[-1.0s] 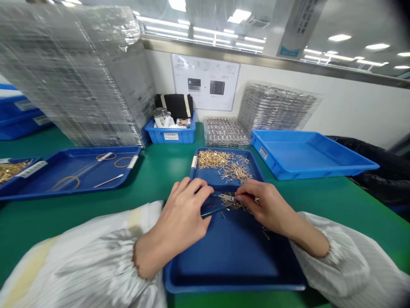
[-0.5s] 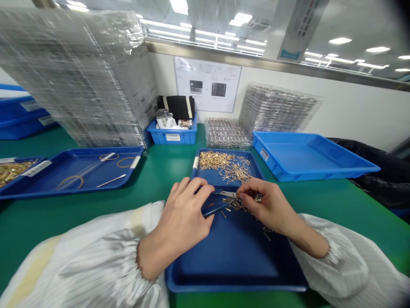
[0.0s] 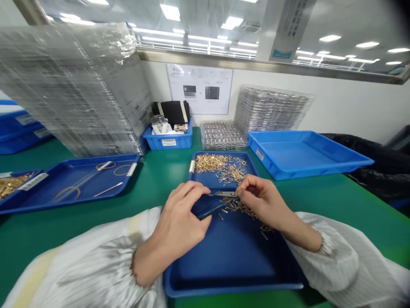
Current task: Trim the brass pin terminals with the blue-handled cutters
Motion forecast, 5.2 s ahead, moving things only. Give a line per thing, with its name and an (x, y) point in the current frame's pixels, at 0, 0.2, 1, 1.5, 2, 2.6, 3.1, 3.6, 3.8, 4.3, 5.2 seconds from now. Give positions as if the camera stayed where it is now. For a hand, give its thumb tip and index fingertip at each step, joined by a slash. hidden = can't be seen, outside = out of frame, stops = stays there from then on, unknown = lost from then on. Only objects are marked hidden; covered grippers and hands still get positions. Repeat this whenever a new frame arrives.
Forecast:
right hand: (240, 194)/(242, 198) (243, 203)/(240, 207) (250, 190)/(245, 181) (248, 198)/(243, 204) (242, 200)/(236, 204) (239, 200)/(237, 206) (238, 201)/(234, 207) (242, 198)/(241, 202) (242, 193)/(243, 199) (243, 207)/(242, 210) (243, 197)/(239, 202)

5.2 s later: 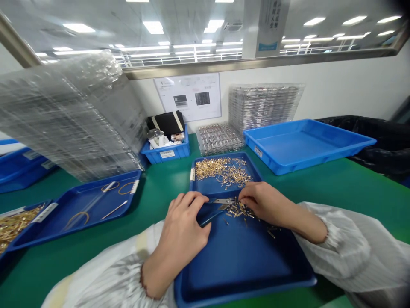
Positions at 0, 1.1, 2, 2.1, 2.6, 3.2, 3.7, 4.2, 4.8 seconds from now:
right hand: (245, 198)/(242, 204) (241, 203)/(236, 208) (245, 205)/(242, 208) (246, 208)/(243, 211) (239, 196)/(245, 210) (244, 192)/(239, 183) (240, 199)/(237, 206) (242, 202)/(237, 208) (244, 201)/(243, 205)

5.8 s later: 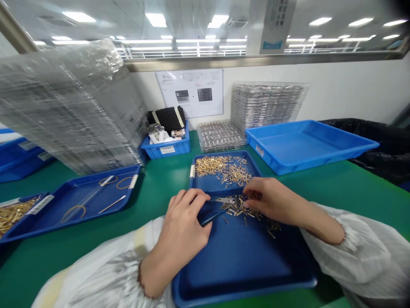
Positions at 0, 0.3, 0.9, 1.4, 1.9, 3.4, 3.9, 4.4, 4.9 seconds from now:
right hand: (246, 200)/(244, 197) (245, 200)/(240, 206) (242, 202)/(236, 206) (244, 200)/(240, 205) (247, 204)/(244, 207) (248, 211)/(246, 220) (242, 198)/(238, 203) (242, 201)/(237, 206) (243, 194)/(246, 199)

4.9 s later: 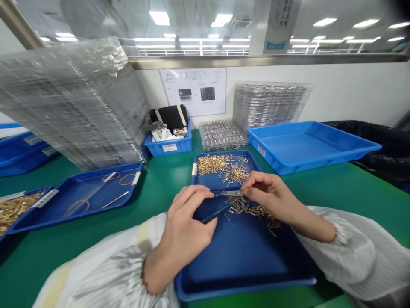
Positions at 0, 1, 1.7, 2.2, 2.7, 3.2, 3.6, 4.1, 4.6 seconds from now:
left hand: (210, 210)/(216, 199) (198, 216)/(212, 201) (205, 213)/(212, 200) (205, 214)/(211, 200) (205, 214)/(210, 200) (204, 214)/(210, 200) (203, 214)/(209, 199) (206, 214)/(214, 200) (207, 215)/(215, 202)
right hand: (245, 192)/(248, 198) (251, 186)/(241, 179) (248, 201)/(247, 204) (247, 200)/(242, 204) (245, 218)/(239, 204) (243, 202)/(241, 208) (242, 209)/(240, 212) (243, 196)/(241, 200) (245, 198)/(231, 198)

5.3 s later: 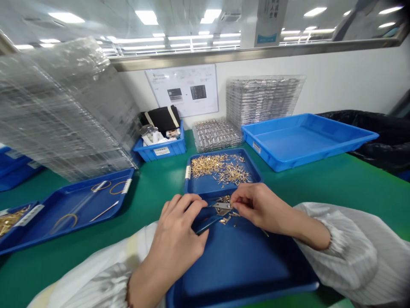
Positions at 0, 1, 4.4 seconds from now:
brass pin terminal: (231, 206) (235, 198) hidden
right hand: (239, 206)/(234, 210) (240, 196)/(243, 203) unknown

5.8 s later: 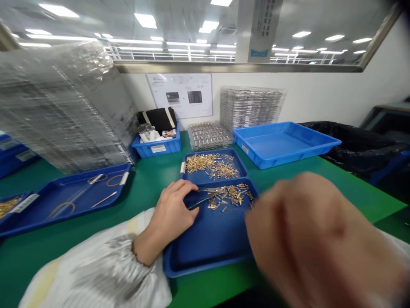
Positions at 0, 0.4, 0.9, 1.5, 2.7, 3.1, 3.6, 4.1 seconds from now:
blue-handled cutters: (204, 193) (202, 192) (201, 195) (205, 198) (204, 199) (206, 195) (209, 202) (207, 201)
right hand: (250, 233)/(254, 241) (226, 197)/(226, 200) (228, 189)/(225, 195) (225, 189)/(221, 194) (224, 193)/(220, 196) (226, 190)/(224, 193) (231, 196)/(226, 199) (223, 190)/(229, 199)

